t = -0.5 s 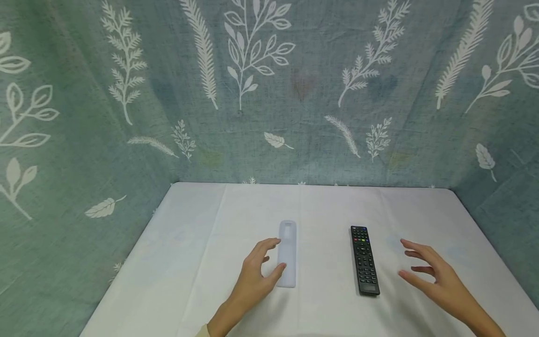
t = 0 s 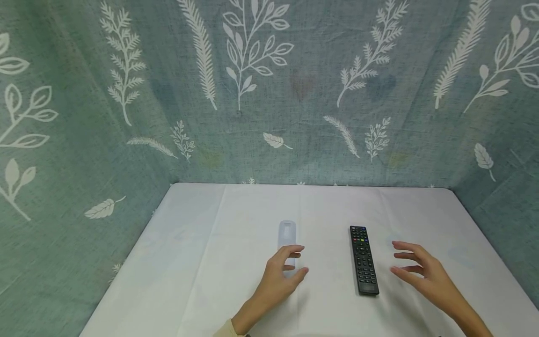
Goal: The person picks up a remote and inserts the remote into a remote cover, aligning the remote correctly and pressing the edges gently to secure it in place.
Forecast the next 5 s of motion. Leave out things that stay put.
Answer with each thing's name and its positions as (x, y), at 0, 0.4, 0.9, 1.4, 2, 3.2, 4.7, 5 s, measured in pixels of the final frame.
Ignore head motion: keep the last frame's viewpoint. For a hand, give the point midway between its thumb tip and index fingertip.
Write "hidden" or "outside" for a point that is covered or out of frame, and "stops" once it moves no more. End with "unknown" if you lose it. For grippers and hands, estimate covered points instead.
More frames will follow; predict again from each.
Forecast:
black remote control: (364, 260) (364, 260) (364, 260) (364, 260) (364, 259) (363, 253) (336, 242) (330, 238)
left hand: (296, 258) (312, 259) (327, 257) (336, 254) (347, 257) (347, 253) (315, 243) (311, 237)
right hand: (379, 251) (373, 252) (367, 253) (365, 252) (359, 253) (358, 248) (333, 237) (326, 234)

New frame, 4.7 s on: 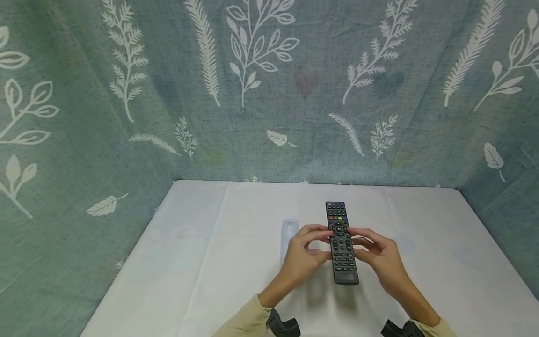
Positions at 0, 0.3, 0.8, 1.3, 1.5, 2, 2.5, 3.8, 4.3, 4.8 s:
black remote control: (341, 242) (335, 239) (325, 232) (316, 224) (314, 221) (310, 215) (304, 206) (294, 201) (293, 203) (290, 205)
left hand: (320, 243) (316, 237) (308, 230) (297, 221) (295, 219) (291, 214) (284, 208) (278, 200) stops
right hand: (338, 238) (331, 235) (318, 227) (306, 219) (304, 217) (301, 212) (292, 207) (287, 194) (287, 196) (283, 197)

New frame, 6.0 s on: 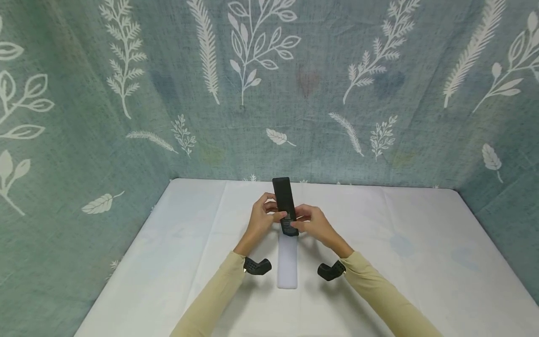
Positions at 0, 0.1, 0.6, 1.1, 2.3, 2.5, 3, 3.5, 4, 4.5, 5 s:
left hand: (273, 207) (272, 207) (272, 208) (272, 208) (274, 205) (275, 205) (273, 214) stops
right hand: (280, 218) (281, 225) (283, 234) (286, 239) (287, 232) (286, 222) (284, 221) (286, 220) stops

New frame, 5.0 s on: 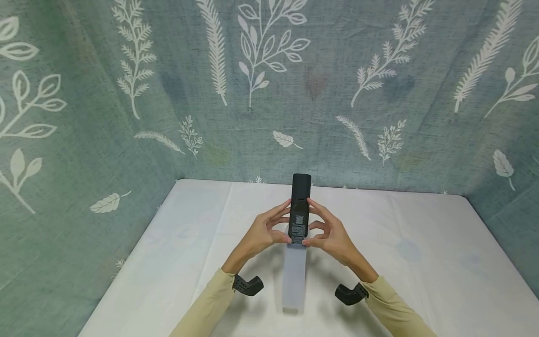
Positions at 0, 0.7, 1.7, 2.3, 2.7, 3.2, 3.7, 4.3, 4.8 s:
right hand: (295, 220) (303, 214) stops

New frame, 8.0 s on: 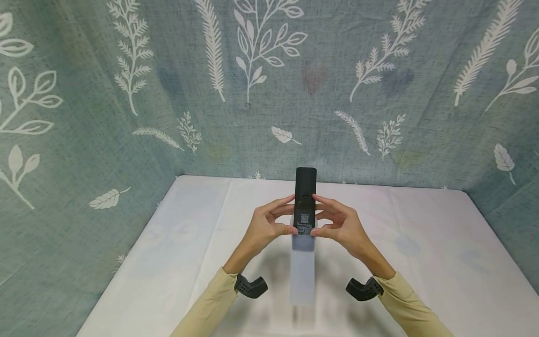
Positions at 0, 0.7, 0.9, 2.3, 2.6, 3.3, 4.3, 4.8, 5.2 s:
black remote control: (305, 209) (303, 210) (303, 211) (304, 212) (304, 212) (303, 214) (300, 222) stops
translucent white remote cover: (303, 260) (302, 260) (302, 260) (302, 261) (302, 261) (300, 262) (298, 271) stops

